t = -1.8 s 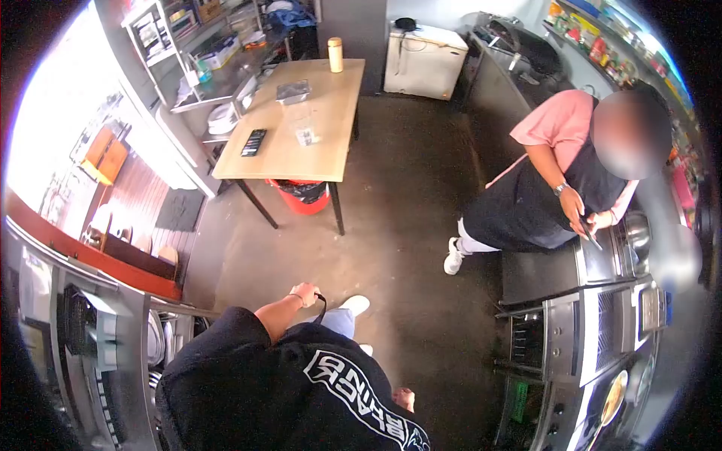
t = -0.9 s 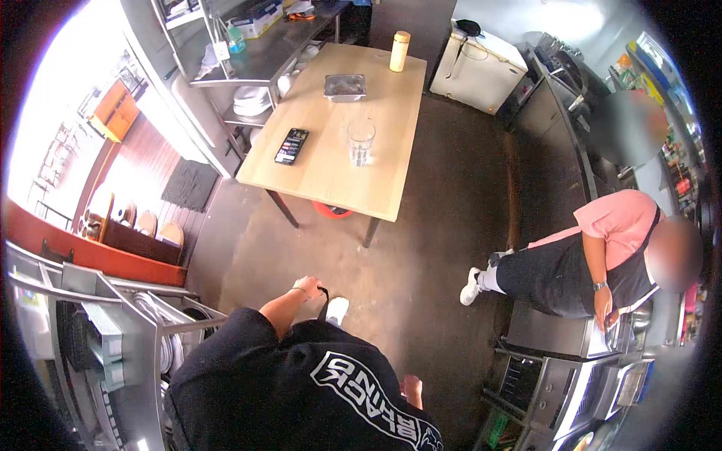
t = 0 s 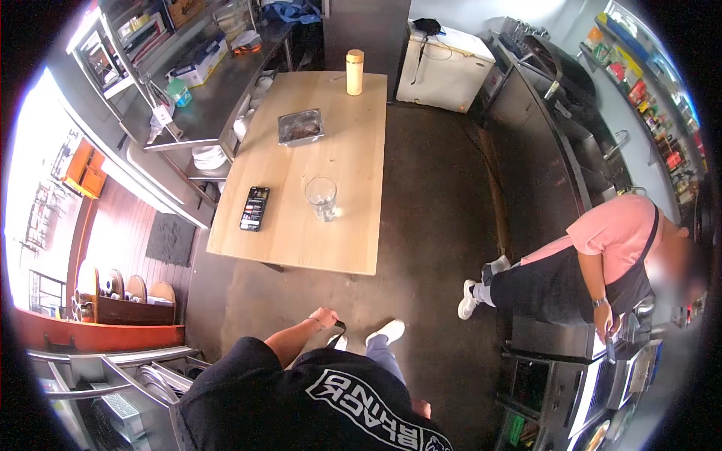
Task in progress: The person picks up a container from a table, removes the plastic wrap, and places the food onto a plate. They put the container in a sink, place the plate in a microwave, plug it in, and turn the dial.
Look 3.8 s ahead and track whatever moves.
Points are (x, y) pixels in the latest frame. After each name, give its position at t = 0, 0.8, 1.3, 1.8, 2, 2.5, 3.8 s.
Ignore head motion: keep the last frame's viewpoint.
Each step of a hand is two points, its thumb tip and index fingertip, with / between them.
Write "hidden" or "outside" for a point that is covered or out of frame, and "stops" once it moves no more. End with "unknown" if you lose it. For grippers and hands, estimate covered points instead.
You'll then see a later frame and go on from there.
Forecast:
square steel food container: (300, 127) (300, 127) (300, 127) (317, 117) (359, 101) (505, 112) (539, 434)
clear plastic wrap: (300, 125) (300, 125) (300, 125) (316, 117) (358, 101) (504, 112) (538, 433)
charred piece of cooked meat: (302, 132) (302, 132) (302, 132) (319, 124) (361, 105) (508, 119) (531, 432)
left hand: (335, 319)/(339, 319) (345, 147)/(347, 148) (318, 162)/(312, 156) (321, 133)/(318, 136) (354, 122)/(352, 122) (474, 112)/(475, 108) (556, 405)/(548, 410)
right hand: (410, 398)/(410, 399) (475, 326)/(472, 333) (475, 299)/(476, 300) (472, 288)/(472, 286) (467, 300)/(468, 300) (518, 200)/(516, 202) (513, 444)/(513, 444)

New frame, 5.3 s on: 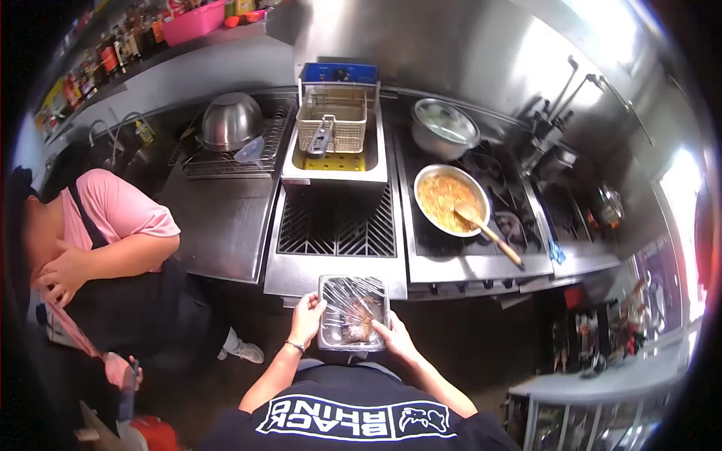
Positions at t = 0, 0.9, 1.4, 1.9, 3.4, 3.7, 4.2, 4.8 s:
square steel food container: (353, 313) (355, 264) (348, 257) (341, 251) (340, 253) (334, 268) (332, 279) (331, 290)
clear plastic wrap: (353, 312) (355, 263) (349, 257) (340, 250) (337, 260) (338, 283) (329, 286) (335, 320)
charred piece of cooked meat: (358, 319) (354, 269) (350, 258) (343, 248) (334, 250) (328, 265) (321, 273) (331, 292)
left hand: (324, 302)/(322, 296) (326, 256)/(320, 249) (300, 231)/(309, 232) (285, 232)/(298, 237) (340, 307)/(327, 293) (272, 250)/(308, 243) (292, 274)/(340, 276) (291, 287)/(337, 287)
right hand: (372, 323)/(375, 310) (373, 276)/(374, 275) (374, 267)/(373, 256) (368, 260)/(368, 249) (367, 275)/(368, 256) (363, 278)/(360, 262) (342, 268)/(339, 253) (352, 291)/(339, 268)

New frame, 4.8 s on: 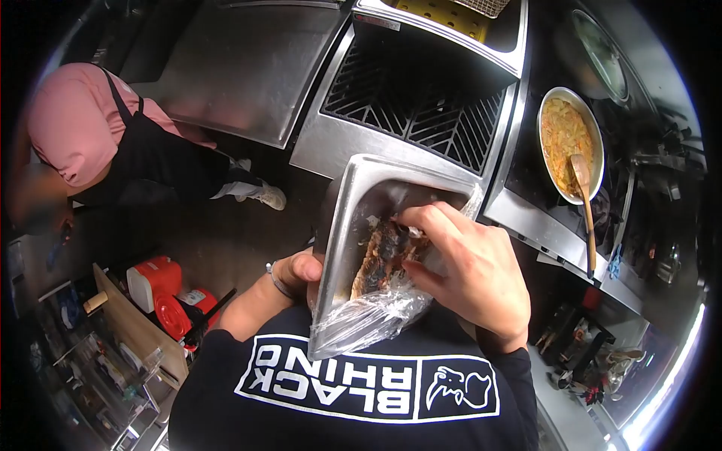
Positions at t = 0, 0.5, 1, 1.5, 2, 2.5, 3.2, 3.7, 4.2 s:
square steel food container: (386, 250) (393, 255) (385, 254) (374, 261) (367, 257) (368, 241) hidden hidden hidden
clear plastic wrap: (375, 313) (382, 336) (362, 340) (364, 338) (366, 332) (369, 314) hidden hidden hidden
charred piece of cooked meat: (386, 257) (398, 289) (397, 284) (394, 280) (402, 252) (403, 237) (403, 232) (411, 250) (413, 268)
left hand: (310, 245)/(397, 238) (293, 255)/(378, 238) (287, 264)/(370, 239) (288, 282)/(372, 248) (292, 285)/(374, 247) (290, 245)/(365, 237) unknown
right hand: (420, 262)/(416, 219) (439, 302)/(437, 281) (436, 307)/(440, 296) (413, 302)/(433, 265) (435, 271)/(442, 239) (432, 237)/(441, 205) (437, 241)/(447, 198) (445, 259)/(458, 215) (452, 275)/(457, 230)

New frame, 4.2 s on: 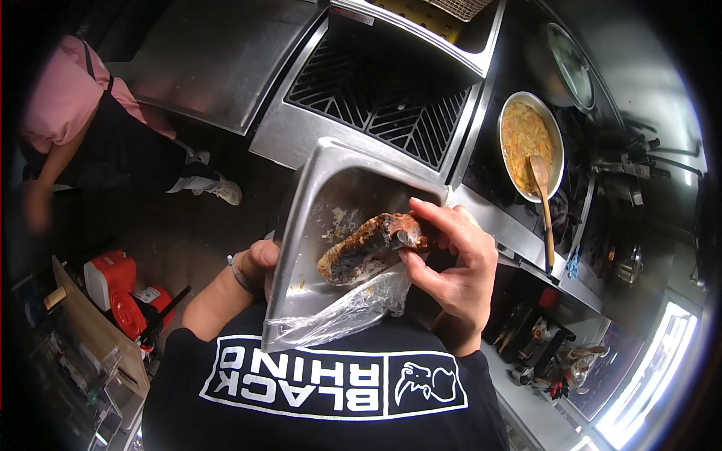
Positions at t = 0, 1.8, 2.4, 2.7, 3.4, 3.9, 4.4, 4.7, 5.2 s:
square steel food container: hidden (353, 233) (328, 218) (361, 219) (373, 214) (366, 204) (360, 206) (299, 242) (159, 300)
clear plastic wrap: hidden (348, 303) (375, 289) (404, 278) (376, 244) (392, 231) (359, 233) (273, 258) (155, 296)
charred piece of cooked meat: (370, 247) (365, 234) (352, 206) (372, 203) (382, 202) (376, 192) (362, 224) (306, 236) (157, 293)
right hand: (411, 255)/(415, 208) (400, 235)/(411, 194) (401, 297)/(417, 238) (432, 243)/(439, 232) (429, 213)/(419, 182) (411, 204)/(415, 174) (397, 206)/(391, 181) (333, 215)/(322, 200) (159, 277)/(157, 263)

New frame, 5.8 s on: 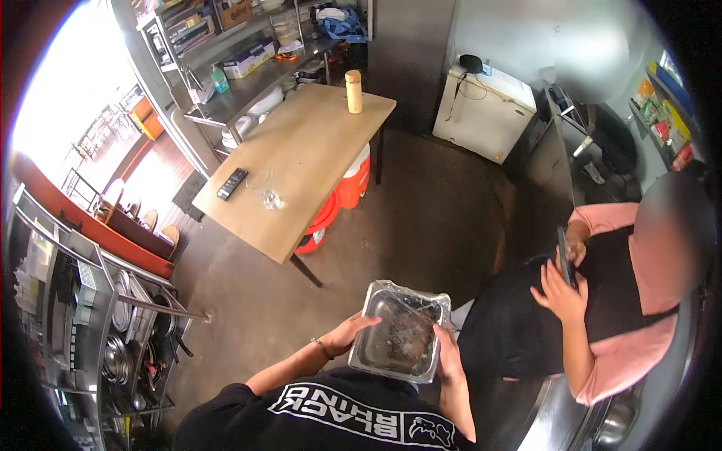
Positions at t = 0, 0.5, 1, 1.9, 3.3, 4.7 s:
square steel food container: (399, 331) (419, 181) (429, 114) (403, 71) (345, 74) (379, 66)
clear plastic wrap: (399, 329) (419, 180) (429, 113) (402, 71) (345, 75) (378, 65)
charred piece of cooked meat: (411, 335) (429, 183) (435, 114) (406, 71) (341, 74) (377, 65)
left hand: (376, 318)/(384, 315) (399, 171)/(410, 182) (416, 108)/(424, 116) (396, 72)/(399, 74) (352, 73)/(351, 75) (390, 60)/(382, 76)
right hand: (435, 327)/(430, 318) (456, 183)/(446, 182) (462, 123)/(457, 125) (425, 82)/(423, 86) (310, 87)/(311, 87) (333, 88)/(330, 89)

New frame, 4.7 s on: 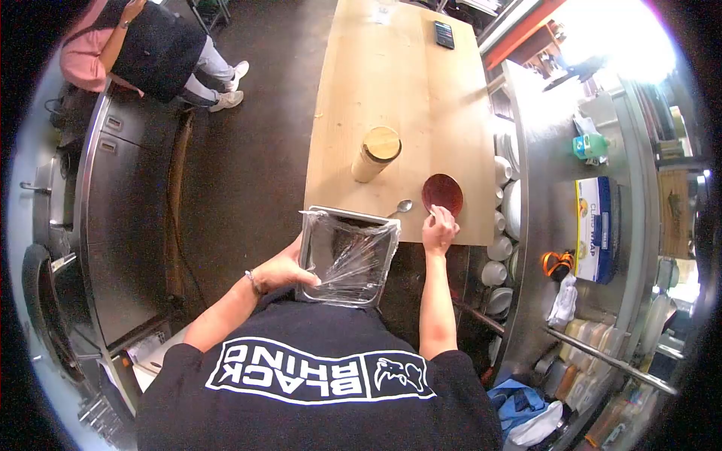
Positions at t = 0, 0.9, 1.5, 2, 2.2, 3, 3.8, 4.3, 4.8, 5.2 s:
square steel food container: (346, 258) (353, 256) (341, 258) (336, 266) (337, 268) (363, 250) (357, 247) (261, 223) (126, 239) (109, 204)
clear plastic wrap: (349, 260) (340, 287) (326, 294) (314, 303) (334, 290) (369, 277) (375, 277) (279, 237) (139, 243) (120, 206)
charred piece of cooked meat: (352, 259) (353, 249) (332, 287) (342, 300) (365, 289) (451, 203) (456, 191) (403, 230) (146, 200) (95, 163)
small dark red plate: (442, 196) (441, 195) (441, 195) (441, 195) (441, 195) (441, 195) (451, 193) (400, 247) (144, 226) (88, 182)
left hand: (321, 287)/(324, 228) (321, 291)/(324, 217) (311, 293)/(311, 221) (306, 298)/(308, 228) (307, 297)/(312, 230) (337, 285)/(335, 241) (338, 289)/(326, 258) (256, 262)/(258, 245) (129, 264)/(132, 254) (108, 228)/(109, 219)
right hand: (433, 215)/(435, 205) (357, 268)/(365, 247) (354, 301)/(360, 282) (354, 322)/(355, 296) (369, 295)/(375, 281) (461, 205)/(459, 203) (464, 196)/(468, 190) (420, 224)/(411, 215) (146, 190)/(144, 183) (91, 157)/(100, 142)

